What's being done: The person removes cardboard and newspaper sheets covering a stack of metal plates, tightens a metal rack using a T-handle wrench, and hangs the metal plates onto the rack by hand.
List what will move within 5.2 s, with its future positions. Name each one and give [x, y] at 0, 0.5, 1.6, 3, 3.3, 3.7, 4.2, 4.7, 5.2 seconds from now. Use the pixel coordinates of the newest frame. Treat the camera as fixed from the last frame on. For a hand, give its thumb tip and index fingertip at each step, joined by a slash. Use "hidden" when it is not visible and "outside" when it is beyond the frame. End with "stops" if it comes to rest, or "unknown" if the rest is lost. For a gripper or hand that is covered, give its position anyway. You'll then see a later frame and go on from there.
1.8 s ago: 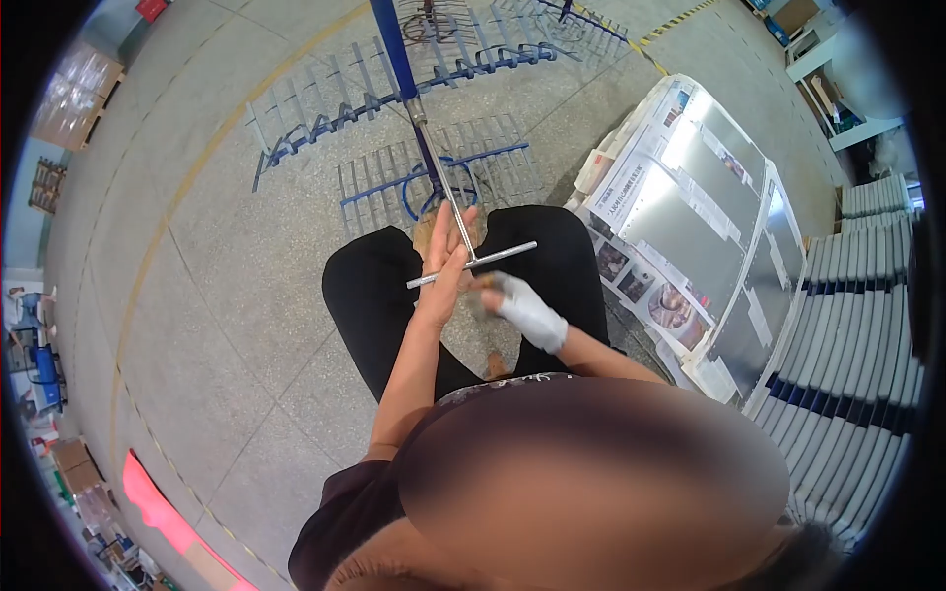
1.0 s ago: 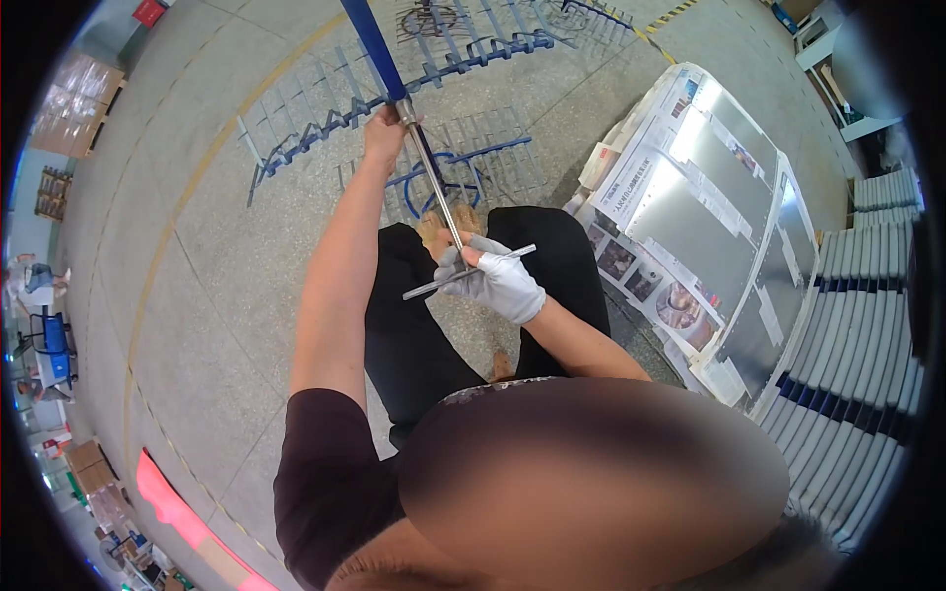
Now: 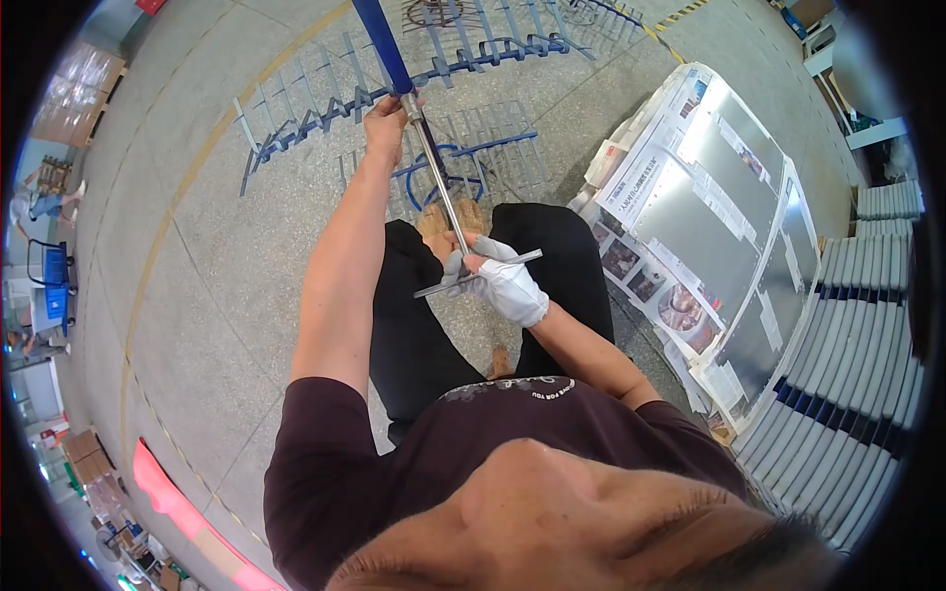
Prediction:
steel T-handle wrench: [446, 195] [445, 196] [444, 197] [446, 201] [435, 200] stops
left hand: [420, 102]/[413, 92] [417, 101]/[412, 90] [409, 104]/[406, 94] [409, 105]/[405, 95] [417, 99]/[414, 89] [414, 98]/[412, 86] [401, 119]/[403, 111] [428, 235]/[452, 247] [438, 223]/[457, 235]
right hand: [468, 257]/[450, 237] [468, 258]/[450, 239] [465, 257]/[448, 240] [458, 250]/[439, 240] [457, 252]/[435, 240] [453, 253]/[434, 247] [452, 252]/[436, 249] [458, 249]/[442, 255] [449, 292]/[457, 277]

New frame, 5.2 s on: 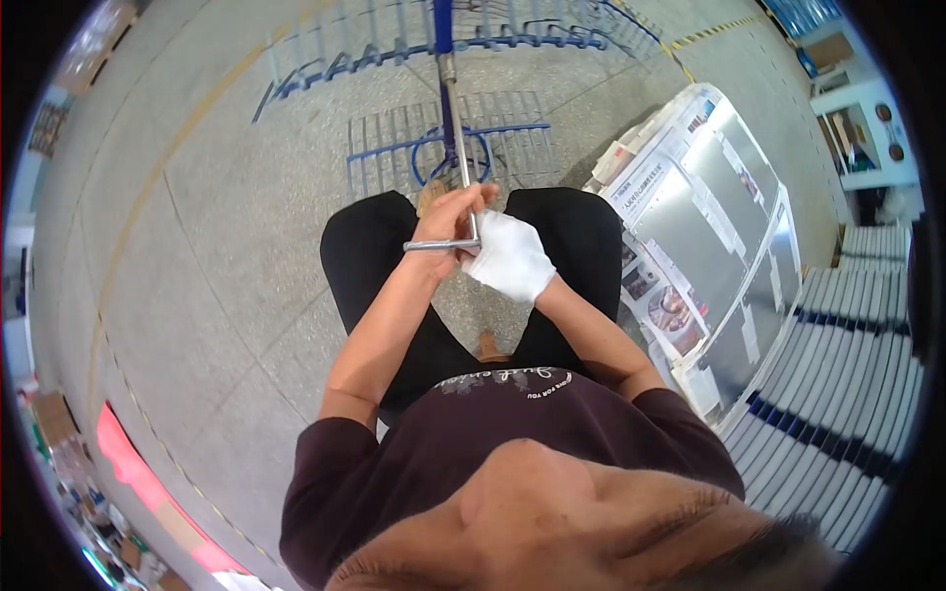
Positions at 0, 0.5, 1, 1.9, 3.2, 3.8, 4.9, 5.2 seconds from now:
steel T-handle wrench: [463, 163] [447, 170] [432, 178] [419, 179] [436, 155] [450, 188] [589, 352] [589, 352]
left hand: [470, 184]/[486, 198] [455, 166]/[475, 159] [474, 168]/[472, 154] [480, 165]/[482, 168] [500, 167]/[497, 171] [457, 51]/[452, 54] [422, 46]/[423, 51] [417, 50]/[419, 53]
right hand: [470, 255]/[480, 241] [460, 234]/[473, 226] [448, 262]/[450, 249] [440, 256]/[452, 243] [476, 245]/[479, 228] [490, 262]/[480, 247] [568, 406]/[566, 407] [649, 348]/[648, 343]

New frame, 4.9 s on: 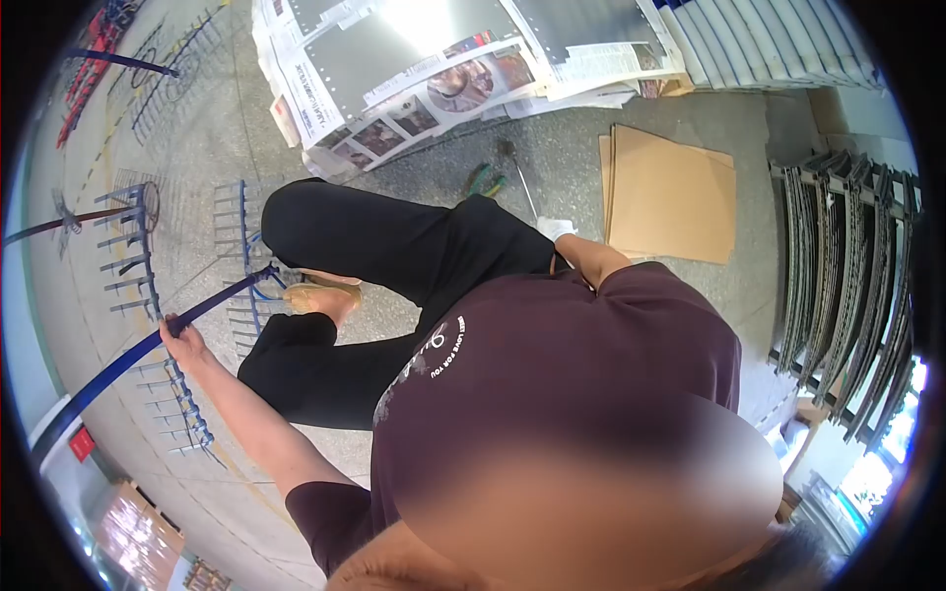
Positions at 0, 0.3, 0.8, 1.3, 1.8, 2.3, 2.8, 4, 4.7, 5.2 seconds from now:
perforated metal plate: [387, 37] [387, 37] [387, 37] [387, 37] [387, 37] [398, 35] outside [295, 140] [250, 145] [249, 148]
left hand: [160, 323]/[164, 319] [163, 326]/[166, 322] [164, 329]/[171, 318] [169, 327]/[176, 330] [210, 265]/[210, 262] [183, 299]/[182, 293] [190, 265]/[191, 258] [268, 232]/[276, 227] [268, 223]/[289, 211] [267, 220]/[298, 204]
right hand: [543, 228]/[545, 229] [480, 140]/[478, 136] [493, 29]/[501, 22] [506, 42]/[519, 36] [408, 87]/[406, 73] [343, 118]/[346, 119] outside [265, 151]/[255, 139] [228, 145]/[226, 137] [225, 154]/[224, 147]

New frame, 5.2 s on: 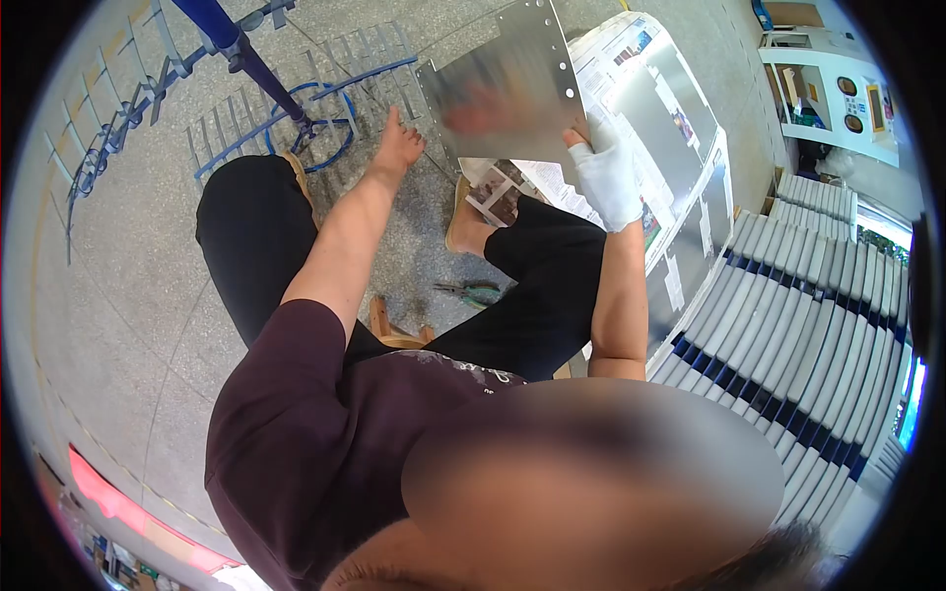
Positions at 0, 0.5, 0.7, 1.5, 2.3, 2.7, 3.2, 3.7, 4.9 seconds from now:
perforated metal plate: [506, 89] [491, 87] [490, 87] [484, 83] [482, 82] stops
left hand: [391, 105]/[407, 128] [382, 104]/[405, 123] [382, 104]/[404, 123] [385, 104]/[404, 124] [386, 104]/[405, 123] [386, 105]/[405, 123] [387, 107]/[407, 121] [395, 116]/[409, 115] outside
right hand: [569, 133]/[568, 120] [555, 126]/[553, 117] [551, 130]/[551, 116] [541, 122]/[542, 107] [538, 119]/[543, 103] [539, 106]/[538, 93] [535, 98]/[540, 89] [533, 98]/[533, 84] [528, 97]/[527, 96]

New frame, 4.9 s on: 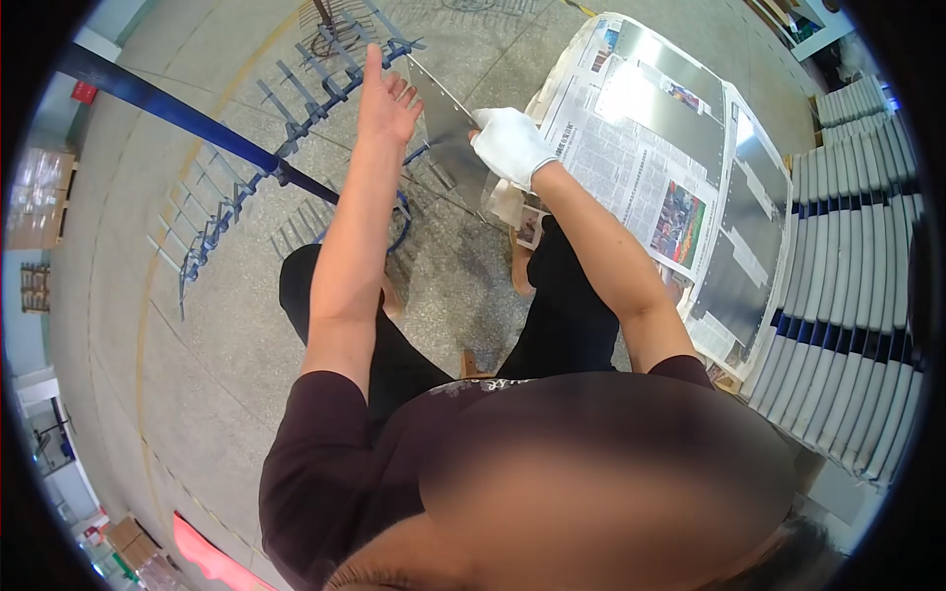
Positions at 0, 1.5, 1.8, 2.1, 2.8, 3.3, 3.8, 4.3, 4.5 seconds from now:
perforated metal plate: [455, 140] [447, 139] [447, 141] [446, 142] [445, 144] [444, 147] [438, 117] stops
left hand: [370, 52]/[394, 77] [406, 83]/[409, 92] [408, 87]/[406, 96] [411, 89]/[404, 97] [412, 88]/[404, 101] [411, 88]/[403, 94] [411, 89]/[401, 88] stops

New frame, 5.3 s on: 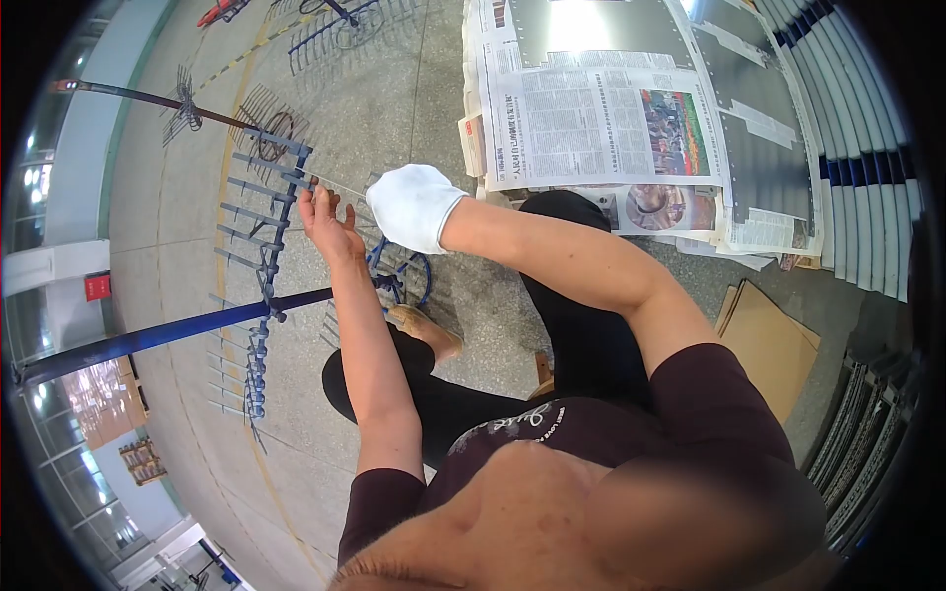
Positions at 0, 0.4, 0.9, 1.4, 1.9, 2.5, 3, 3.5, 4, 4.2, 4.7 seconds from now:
perforated metal plate: [349, 192] [349, 192] [349, 192] [366, 206] [356, 202] [382, 251] [390, 227] [385, 235] stops
left hand: [320, 187]/[314, 183] [320, 187]/[314, 184] [319, 188]/[312, 183] [313, 194]/[312, 186] [418, 240]/[423, 240] [458, 252]/[463, 252] [460, 244]/[466, 244] [464, 244]/[469, 244] stops
right hand: [389, 214]/[394, 211] [390, 215]/[393, 212] [387, 214]/[392, 212] [374, 215]/[384, 198] [376, 171]/[396, 172] [464, 143]/[468, 142] [458, 243]/[471, 224] [459, 230]/[462, 231] stops

